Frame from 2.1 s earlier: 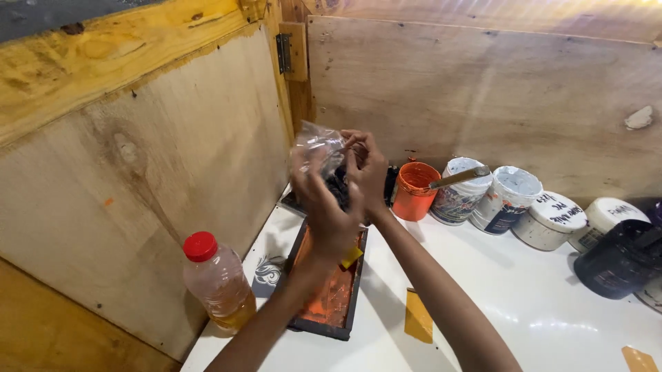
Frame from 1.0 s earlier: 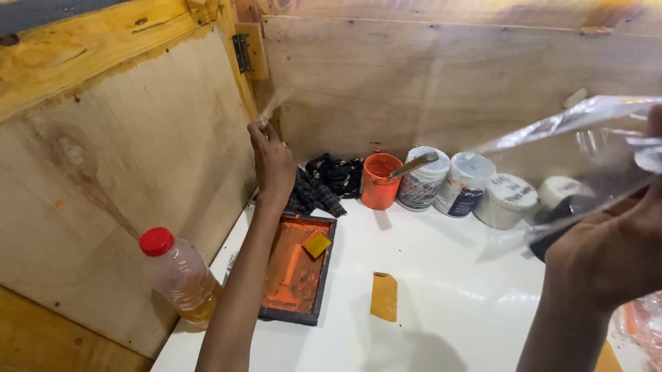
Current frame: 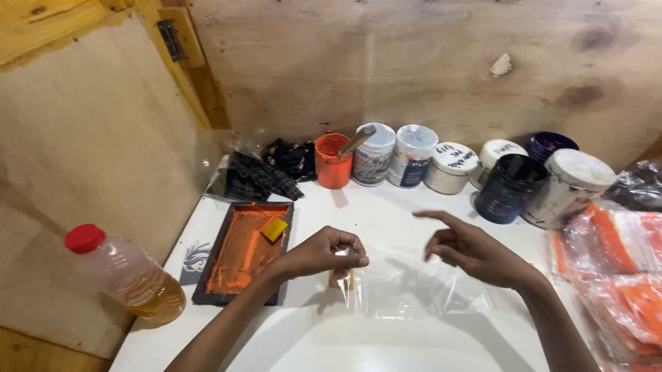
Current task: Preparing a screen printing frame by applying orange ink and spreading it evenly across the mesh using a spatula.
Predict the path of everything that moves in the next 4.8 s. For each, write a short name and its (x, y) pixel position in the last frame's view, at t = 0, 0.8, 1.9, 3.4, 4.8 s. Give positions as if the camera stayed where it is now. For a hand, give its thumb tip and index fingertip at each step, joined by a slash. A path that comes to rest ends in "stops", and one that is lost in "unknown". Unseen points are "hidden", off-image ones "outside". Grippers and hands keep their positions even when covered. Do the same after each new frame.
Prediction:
long clear plastic sheet: (412, 284) (421, 274) (438, 275) (443, 274) (430, 281)
left hand: (366, 264)/(363, 263) (359, 264)/(360, 243) (378, 291)/(380, 255) (377, 284)/(370, 281) (219, 248)/(219, 237)
right hand: (432, 248)/(413, 214) (472, 249)/(481, 247) (482, 266)/(495, 241) (504, 257)/(510, 264) (505, 257)/(510, 252)

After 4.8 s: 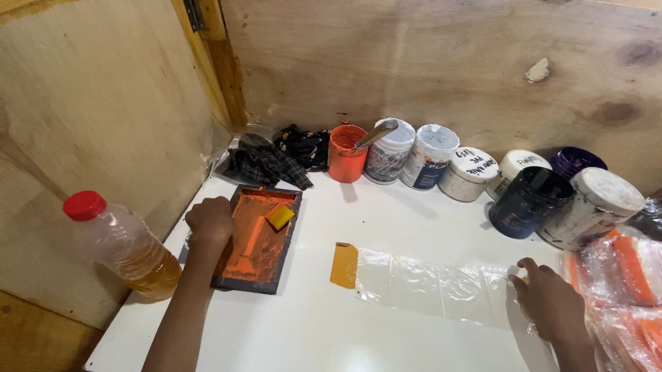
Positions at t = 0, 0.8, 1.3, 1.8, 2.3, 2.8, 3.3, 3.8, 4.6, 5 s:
long clear plastic sheet: (434, 289) (482, 292) stops
black screen printing frame with orange mesh: (255, 238) (357, 272) (374, 282) stops
small yellow squeegee: (279, 216) (386, 248) (398, 258) (398, 257) (398, 258) (397, 250) (393, 232) (390, 226) (393, 235) hidden
orange ink jar: (348, 154) (348, 154) (348, 154) (348, 154) (348, 154) (348, 154) (348, 154) (348, 154) (345, 149) (329, 167)
wooden-handled metal spatula: (367, 139) (367, 139) (367, 139) (367, 139) (367, 139) (367, 139) (367, 139) (367, 139) (366, 139) (349, 173)
left hand: (221, 229)/(222, 218) (332, 250)/(319, 251) (343, 261)/(326, 268) (343, 262)/(327, 267) (352, 241)/(348, 224) (345, 239)/(347, 222) (344, 240)/(346, 222) (344, 240)/(346, 223) (358, 173)/(317, 137) (341, 188)/(318, 151)
right hand: (515, 274)/(521, 269) (425, 285)/(424, 256) (406, 298)/(416, 263) (407, 297)/(416, 263) (401, 281)/(413, 250) (387, 263)/(407, 242) (378, 232)/(397, 230) (400, 220)/(398, 214) (401, 216)/(407, 206) (399, 206)/(354, 180)

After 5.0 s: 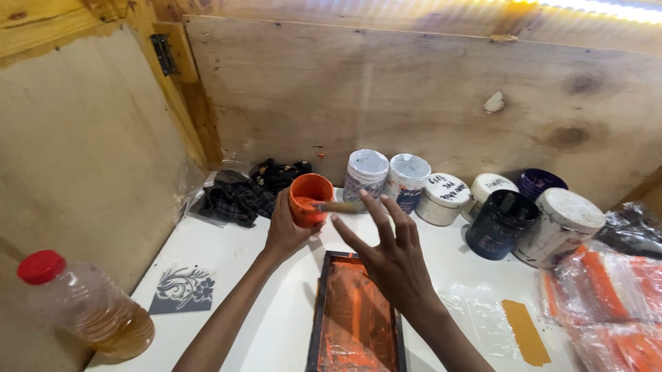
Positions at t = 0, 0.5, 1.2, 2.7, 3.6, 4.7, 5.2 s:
orange ink jar: (310, 200) (319, 218) (321, 225) (313, 213) (319, 216) (327, 226) (323, 219)
wooden-handled metal spatula: (331, 207) (337, 228) (351, 229) (351, 243) (339, 241) (359, 244) (347, 253)
left hand: (324, 221)/(298, 186) (327, 242)/(305, 197) (332, 244)/(314, 204) (322, 228)/(298, 194) (324, 231)/(304, 193) (332, 241)/(316, 204) (328, 234)/(308, 200)
right hand: (382, 240)/(336, 219) (375, 261)/(355, 233) (380, 250)/(363, 227) (373, 240)/(374, 268) (375, 275)/(341, 245) (381, 242)/(386, 258) (356, 262)/(364, 277)

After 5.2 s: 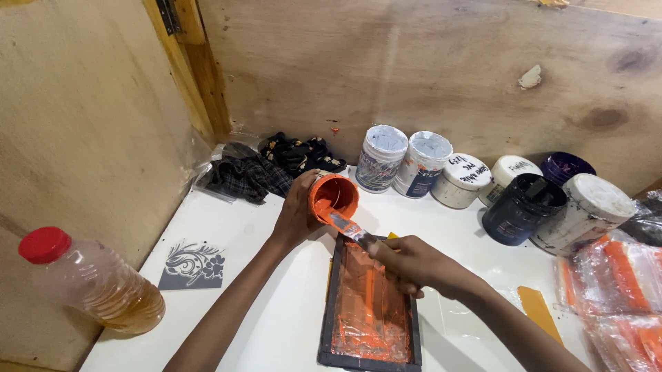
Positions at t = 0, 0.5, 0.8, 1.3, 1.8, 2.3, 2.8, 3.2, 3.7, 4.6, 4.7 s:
wooden-handled metal spatula: (360, 236) (353, 227) (346, 214) (367, 207) (364, 234) (355, 239) (343, 214) (365, 212) (372, 232) (400, 179) (413, 175)
left hand: (338, 215)/(319, 178) (342, 217)/(322, 180) (343, 214)/(321, 178) (342, 215)/(325, 182) (340, 209)/(324, 182) (342, 217)/(320, 181) (342, 215)/(322, 185) (342, 216)/(326, 186) (344, 223)/(325, 185) (347, 231)/(326, 178) (348, 232)/(328, 179)
right hand: (370, 246)/(376, 260) (368, 237)/(370, 262) (376, 225)/(360, 218) (398, 237)/(388, 210) (384, 234)/(389, 262) (370, 265)/(373, 252) (362, 223)/(363, 215) (396, 239)/(379, 213) (393, 235)/(388, 245) (434, 169)/(432, 167) (450, 163)/(448, 161)

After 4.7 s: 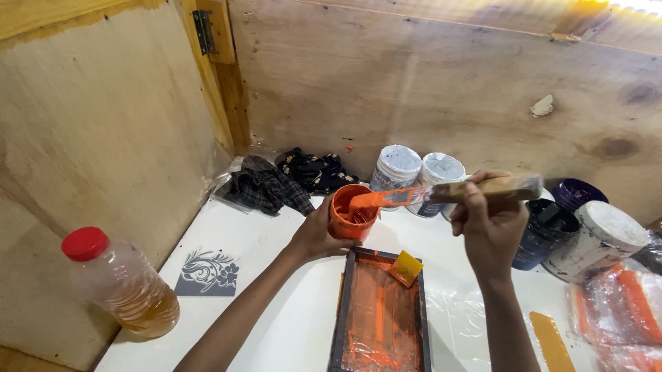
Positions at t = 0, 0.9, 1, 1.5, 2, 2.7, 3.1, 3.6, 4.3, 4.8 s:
orange ink jar: (354, 212) (367, 213) stops
wooden-handled metal spatula: (432, 193) (506, 172) (508, 170) (483, 180) (432, 190) (485, 182) (507, 178) (575, 179) (480, 228) (417, 239)
left hand: (363, 247)/(345, 194) (360, 232)/(357, 198) stops
right hand: (470, 184)/(467, 181) (574, 181)/(572, 187) (580, 183)/(575, 187) (539, 175)/(542, 179) (468, 179)/(467, 179) (546, 182)/(539, 188) (567, 181)/(560, 186) (661, 189)/(651, 191) (526, 194)/(523, 195) (426, 212)/(427, 213)

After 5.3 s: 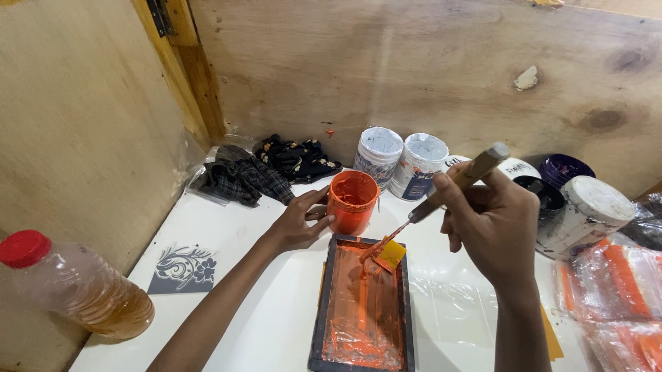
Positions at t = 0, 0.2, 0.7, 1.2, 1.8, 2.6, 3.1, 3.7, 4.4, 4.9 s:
small yellow squeegee: (390, 255) (390, 255) (390, 255) (390, 255) (390, 255) (388, 254) (377, 252) (360, 249) (360, 266) (359, 285)
wooden-handled metal spatula: (414, 217) (423, 213) (507, 195) (494, 174) (392, 184) (388, 198) stops
left hand: (337, 221)/(336, 184) (335, 217)/(335, 184) (335, 217)/(335, 185) (327, 210)/(335, 185) (324, 215)/(334, 190) (327, 309)/(328, 249) (336, 349)/(340, 258) (330, 358)/(340, 260) stops
right hand: (438, 176)/(440, 180) (458, 168)/(456, 181) (589, 138)/(555, 168) (583, 143)/(558, 173) (423, 162)/(422, 168) (392, 253)/(396, 241) (383, 248)/(388, 248) (364, 253)/(368, 250) (381, 277)/(365, 270) (375, 295)/(365, 288)

